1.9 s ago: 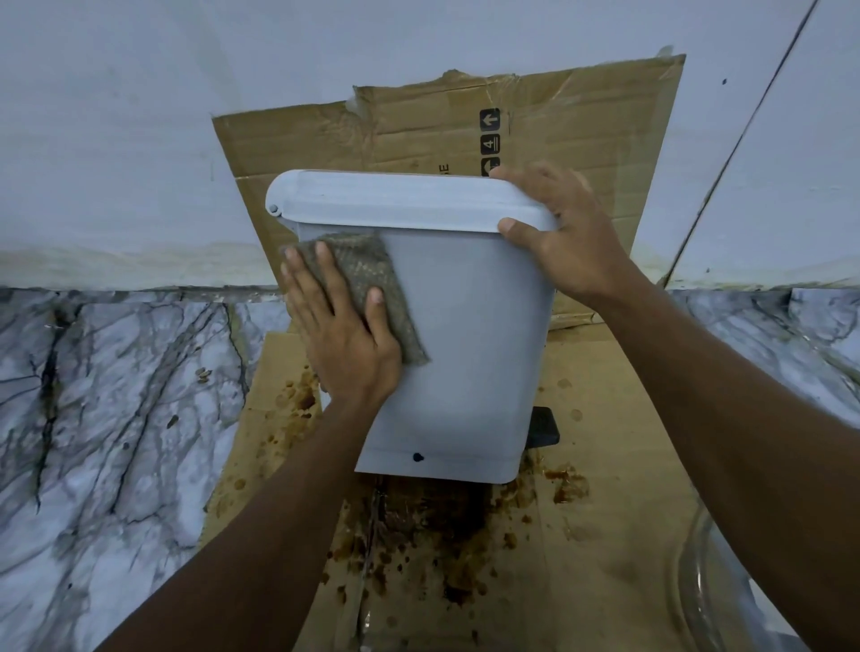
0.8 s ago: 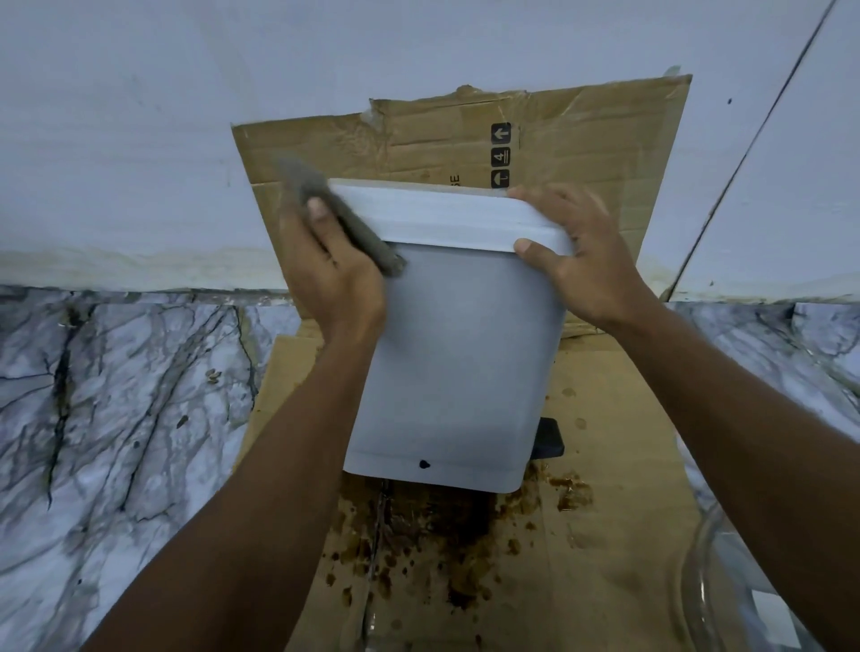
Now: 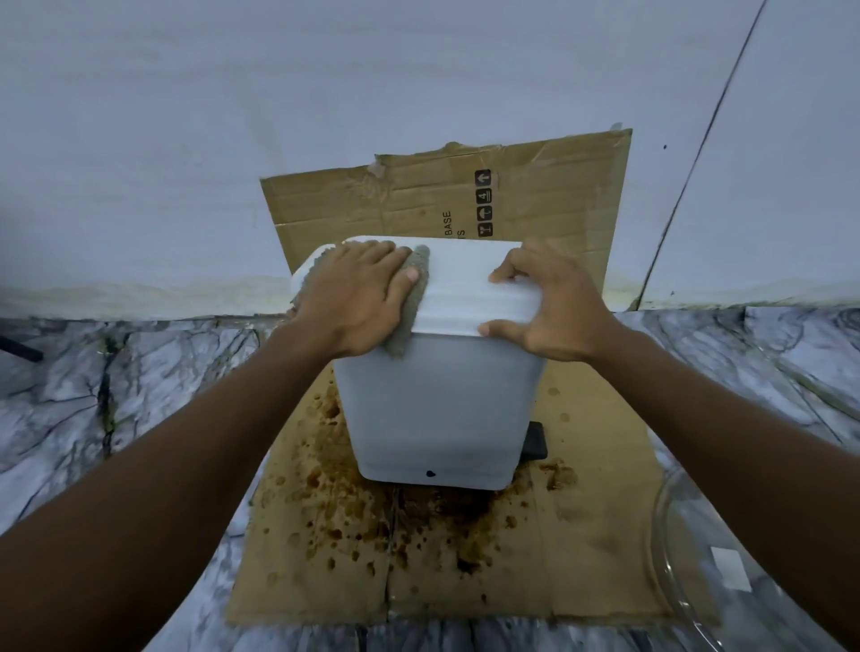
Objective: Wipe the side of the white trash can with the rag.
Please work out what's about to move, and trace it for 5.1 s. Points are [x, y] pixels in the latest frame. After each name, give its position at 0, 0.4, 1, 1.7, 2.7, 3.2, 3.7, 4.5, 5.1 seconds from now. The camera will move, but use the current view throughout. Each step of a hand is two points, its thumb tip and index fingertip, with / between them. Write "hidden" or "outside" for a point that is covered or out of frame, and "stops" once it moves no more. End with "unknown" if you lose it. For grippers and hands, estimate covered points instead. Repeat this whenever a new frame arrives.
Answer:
white pedal trash can: [433, 356] [429, 379] [459, 376] [450, 352] [454, 380] [470, 376] [434, 357] [424, 372] [424, 374]
gray-brown rag: [374, 293] [369, 329] [396, 325] [393, 282] [404, 306] [448, 314] [417, 296] [401, 358] [395, 359]
left hand: [409, 264]/[405, 259] [416, 305]/[408, 275] [437, 311]/[420, 263] [419, 260]/[388, 233] [423, 294]/[403, 249] [465, 317]/[444, 269] [425, 291]/[417, 250] [413, 394]/[405, 315] [420, 390]/[394, 307]
right hand: [481, 325]/[497, 281] [477, 397]/[476, 284] [461, 414]/[509, 317] [453, 345]/[482, 266] [468, 473]/[485, 340] [477, 441]/[500, 314] [386, 384]/[453, 307] [439, 429]/[465, 315] [439, 429]/[461, 314]

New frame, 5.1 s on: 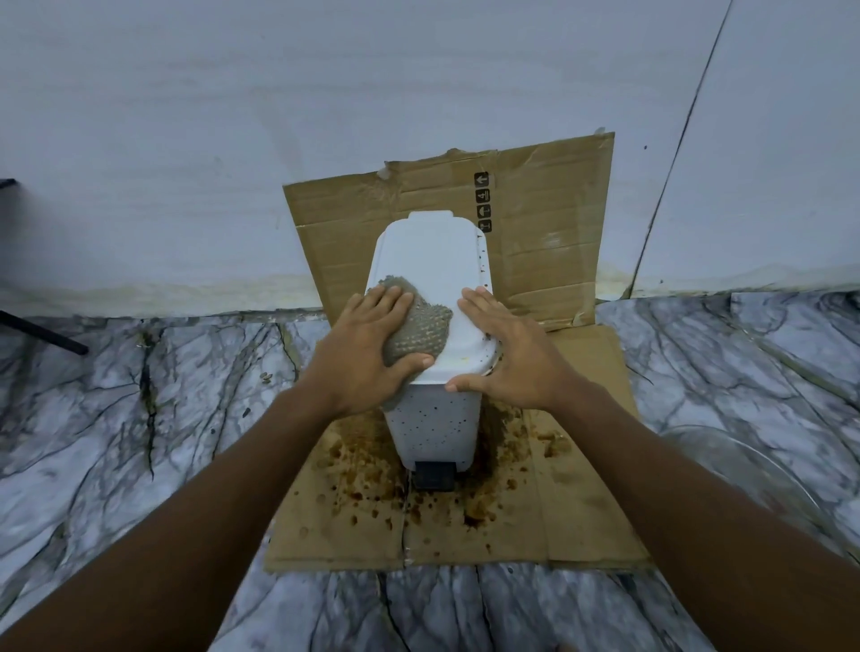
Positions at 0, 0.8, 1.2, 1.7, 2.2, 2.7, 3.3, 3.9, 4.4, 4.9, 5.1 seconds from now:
white pedal trash can: [433, 341] [432, 341] [435, 341] [434, 341] [434, 342] [431, 341] [427, 341] [433, 321] [430, 304] stops
gray-brown rag: [408, 329] [426, 332] [429, 332] [439, 330] [419, 337] [399, 339] [411, 336] [413, 275] [407, 244] [393, 278] [405, 277]
left hand: [430, 353]/[407, 288] [436, 352]/[429, 293] [432, 353]/[432, 296] [445, 355]/[439, 299] [421, 356]/[421, 297] [412, 351]/[391, 297] [421, 348]/[402, 294] [418, 267]/[406, 238] [421, 263]/[390, 213] [414, 288]/[373, 259] [437, 279]/[398, 245]
right hand: [445, 384]/[463, 292] [444, 387]/[460, 296] [450, 388]/[463, 296] [450, 389]/[463, 297] [449, 389]/[464, 296] [444, 383]/[462, 294] [443, 380]/[449, 300] [445, 300]/[451, 237] [439, 245]/[437, 209] [438, 232]/[437, 201] [442, 231]/[441, 200]

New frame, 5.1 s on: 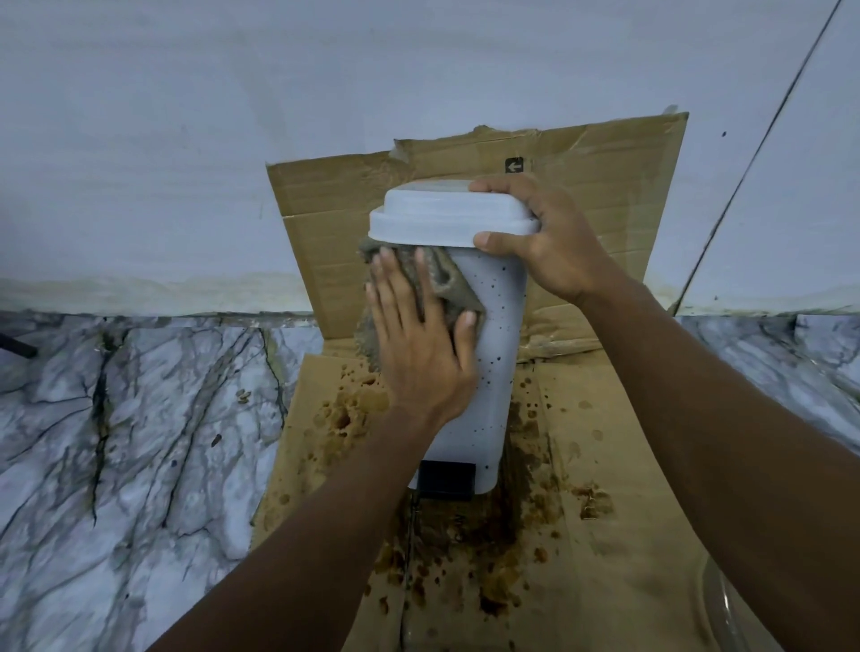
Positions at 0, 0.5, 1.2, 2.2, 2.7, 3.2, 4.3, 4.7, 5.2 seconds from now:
gray-brown rag: [419, 298] [438, 304] [475, 336] [449, 344] [406, 399] [414, 366] [423, 378] [425, 405] [422, 412]
left hand: [463, 303]/[411, 252] [492, 320]/[461, 261] [504, 368]/[516, 312] [465, 374]/[456, 315] [425, 410]/[392, 368] [441, 363]/[375, 325] [458, 362]/[408, 326] [429, 376]/[374, 369] [393, 391]/[368, 395]

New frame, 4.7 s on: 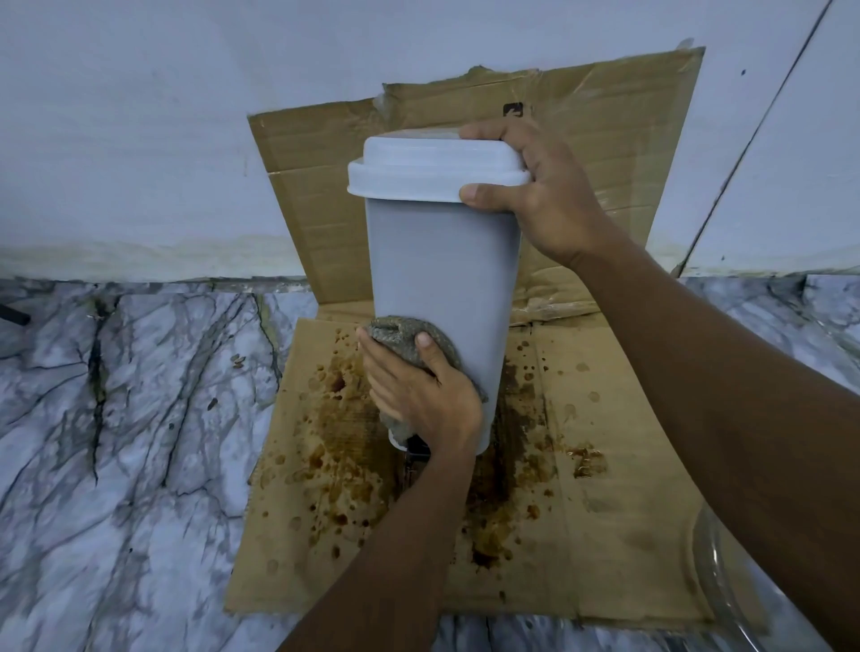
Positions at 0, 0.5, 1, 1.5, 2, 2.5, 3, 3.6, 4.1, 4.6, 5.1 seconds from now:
gray-brown rag: [414, 363] [413, 371] [406, 383] [427, 345] [463, 346] [469, 382] [477, 319] [469, 362] [477, 354] [436, 273] [430, 246]
left hand: [418, 333]/[362, 327] [381, 350]/[358, 355] [352, 358]/[364, 363] [470, 362]/[437, 311] [477, 397]/[498, 339] [494, 433]/[499, 402] [496, 365]/[512, 297] [493, 410]/[522, 358] [489, 408]/[517, 345] [477, 300]/[417, 235] [475, 253]/[399, 199]
right hand: [462, 191]/[465, 140] [460, 195]/[462, 141] [458, 199]/[460, 143] [470, 183]/[472, 133] [467, 181]/[471, 132] [456, 183]/[461, 133] [462, 179]/[464, 131] [467, 180]/[469, 133] [465, 177]/[469, 130] [473, 179]/[474, 133] [475, 178]/[475, 134]

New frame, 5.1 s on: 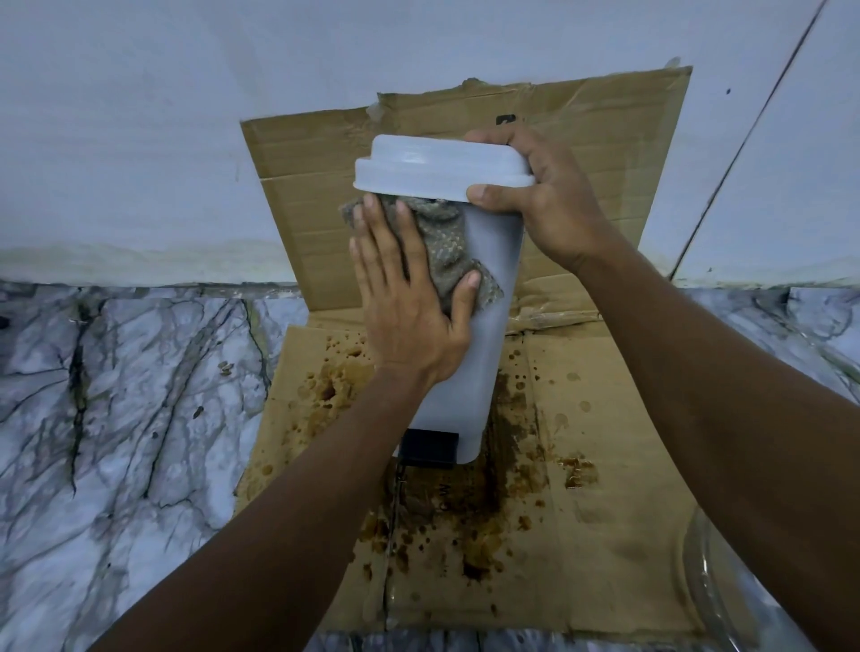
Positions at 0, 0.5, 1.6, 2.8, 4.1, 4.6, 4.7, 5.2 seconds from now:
white pedal trash can: [439, 293] [443, 293] [449, 296] [426, 354] [484, 363] [454, 327] [448, 325] [441, 328]
gray-brown rag: [425, 255] [418, 330] [431, 285] [379, 270] [425, 296] [379, 247] [370, 246] [364, 253]
left hand: [469, 263]/[394, 208] [442, 366]/[426, 295] [468, 301]/[397, 245] [399, 248]/[396, 219] [449, 299]/[441, 253] [392, 234]/[394, 213] [380, 234]/[385, 211] [355, 250]/[382, 221]
right hand: [470, 189]/[470, 145] [474, 193]/[475, 146] [485, 199]/[489, 151] [427, 407]/[443, 281] [452, 446]/[505, 262] [347, 370]/[431, 233] [337, 374]/[418, 239] [474, 319]/[486, 212]

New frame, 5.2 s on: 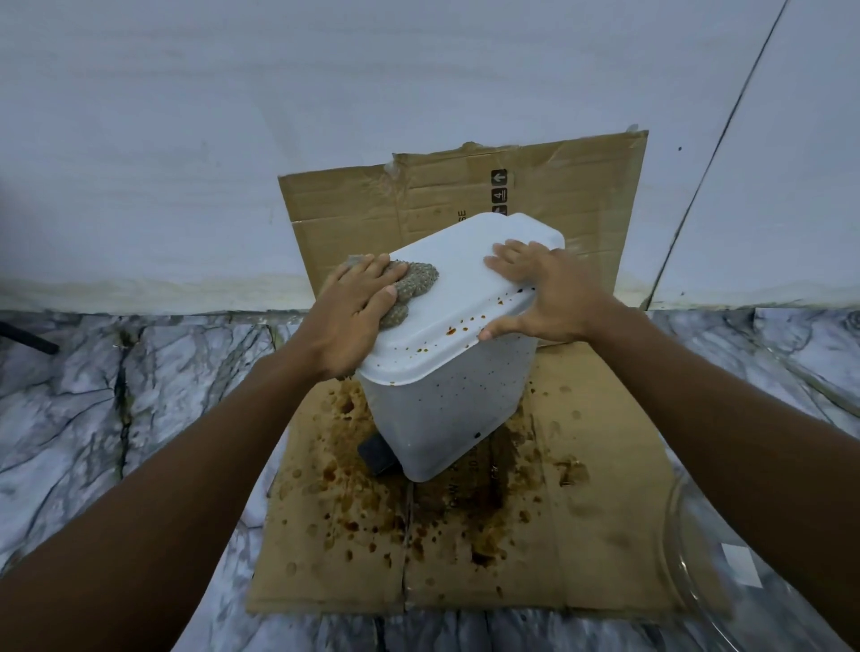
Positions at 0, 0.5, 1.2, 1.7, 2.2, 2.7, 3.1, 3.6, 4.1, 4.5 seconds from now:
white pedal trash can: [451, 341] [451, 374] [466, 395] [459, 386] stops
gray-brown rag: [392, 285] [401, 293] [429, 327] [381, 325] [381, 328] [425, 326] [430, 327] [396, 346] [387, 342] [377, 344]
left hand: [388, 283]/[405, 261] [421, 291]/[432, 263] [469, 328]/[482, 290] [402, 342]/[394, 289] [400, 343]/[388, 302] [448, 342]/[441, 296] [476, 337]/[457, 290] [446, 348]/[405, 311] [424, 326]/[344, 319] [405, 325]/[323, 327]
right hand: [477, 333]/[484, 252] [427, 369]/[485, 308] [516, 407]/[531, 299] [489, 379]/[504, 281] [487, 382]/[505, 284] [489, 381]/[507, 281] [486, 381]/[503, 282] stops

